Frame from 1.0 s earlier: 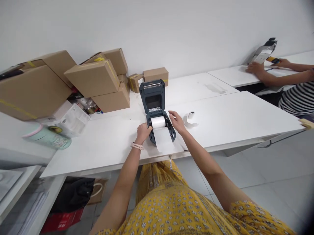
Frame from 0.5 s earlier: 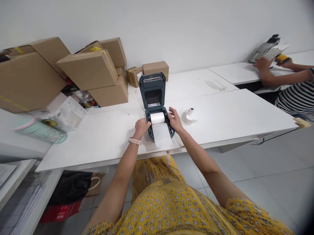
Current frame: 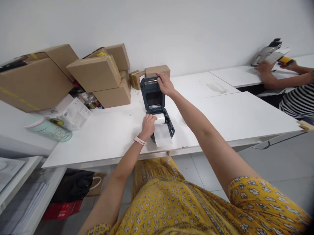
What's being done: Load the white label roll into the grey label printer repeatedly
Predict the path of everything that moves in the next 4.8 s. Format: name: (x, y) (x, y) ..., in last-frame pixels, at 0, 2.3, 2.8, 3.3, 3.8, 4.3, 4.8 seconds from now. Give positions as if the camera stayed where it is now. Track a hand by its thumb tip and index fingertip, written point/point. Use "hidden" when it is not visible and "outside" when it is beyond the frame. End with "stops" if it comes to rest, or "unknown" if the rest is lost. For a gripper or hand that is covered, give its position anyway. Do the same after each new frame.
grey label printer: (157, 113) (159, 121) stops
right hand: (156, 76)/(154, 73) (170, 132)/(163, 129) (172, 122)/(162, 121) (170, 123)/(160, 123) (160, 130)/(159, 126) (175, 126)/(171, 118) (174, 129)/(174, 121)

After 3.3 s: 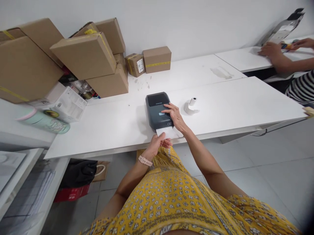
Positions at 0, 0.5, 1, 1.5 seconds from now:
left hand: (167, 131)/(169, 142) (165, 131)/(168, 142) (150, 121)/(149, 114) (154, 124)/(148, 117)
right hand: (172, 112)/(161, 112) (161, 120)/(160, 115) (177, 115)/(172, 107) (176, 119)/(175, 110)

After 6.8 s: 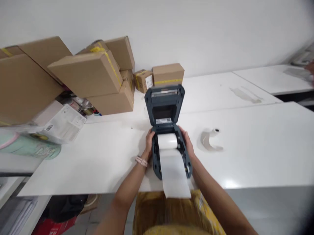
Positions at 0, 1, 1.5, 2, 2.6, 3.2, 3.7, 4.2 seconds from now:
grey label printer: (167, 132) (167, 137) (166, 139) (165, 135) (164, 134) (166, 134) stops
wide white label roll: (167, 141) (167, 141) (167, 141) (168, 143) (168, 146) (193, 136) stops
small white paper roll: (213, 135) (213, 135) (213, 135) (213, 135) (213, 135) (213, 135) (213, 135) (221, 141)

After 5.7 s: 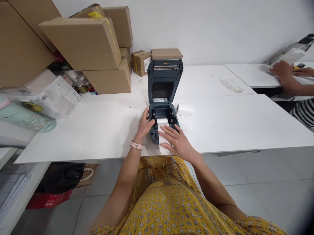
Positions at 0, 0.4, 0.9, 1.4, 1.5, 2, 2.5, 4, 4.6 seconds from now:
grey label printer: (163, 104) (163, 104) (163, 104) (163, 104) (163, 104) (163, 104) (164, 105) (165, 121) (165, 121)
left hand: (155, 120)/(148, 107) (157, 118)/(150, 107) (157, 118)/(150, 107) (158, 118)/(150, 107) (158, 118)/(150, 107) (161, 122)/(150, 109) (168, 142)/(146, 126) (154, 141)/(150, 138) (174, 144)/(176, 155)
right hand: (162, 144)/(158, 133) (162, 145)/(158, 135) (163, 146)/(158, 135) (165, 146)/(159, 137) (165, 147)/(160, 137) (168, 148)/(161, 139) (187, 57)/(178, 55) (180, 133)/(172, 127) (179, 131)/(170, 127)

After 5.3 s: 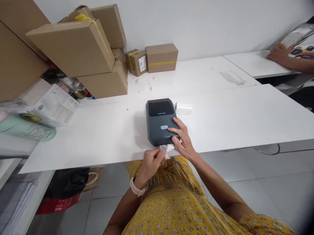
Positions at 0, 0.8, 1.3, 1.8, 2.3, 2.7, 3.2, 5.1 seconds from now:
grey label printer: (162, 121) (161, 110) (159, 106) stops
wide white label roll: (184, 109) (184, 109) (184, 109) (184, 109) (184, 109) (184, 109) (184, 109) (157, 114)
small white paper roll: (161, 123) (161, 123) (161, 123) (161, 121) (195, 108) (202, 114) (195, 113) (195, 113)
left hand: (162, 148)/(163, 160) (156, 116)/(147, 105) (157, 120)/(148, 107) (153, 120)/(144, 107) (152, 120)/(145, 107) (152, 120)/(146, 108) (152, 120)/(147, 107) (152, 119)/(141, 106)
right hand: (171, 137)/(167, 128) (175, 85)/(182, 63) (169, 75)/(172, 58) (158, 121)/(157, 122) (196, 113)/(185, 102) (202, 117)/(199, 108) (190, 107)/(188, 95) (159, 123)/(150, 113)

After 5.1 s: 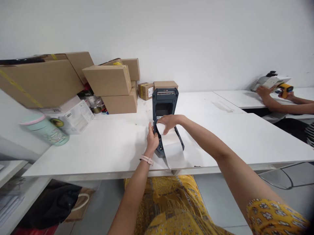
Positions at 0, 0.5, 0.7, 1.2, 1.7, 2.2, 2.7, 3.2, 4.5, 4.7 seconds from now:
grey label printer: (166, 122) (166, 122) (166, 122) (166, 121) (166, 121) (174, 126) (171, 132) (170, 132) stops
right hand: (165, 136)/(157, 127) (163, 138)/(157, 127) (160, 131)/(158, 125) (165, 125)/(160, 129) (181, 77)/(168, 82) (186, 113)/(173, 113) (180, 140)/(177, 132) (178, 140)/(182, 128) (173, 141)/(169, 139) (170, 140)/(169, 140)

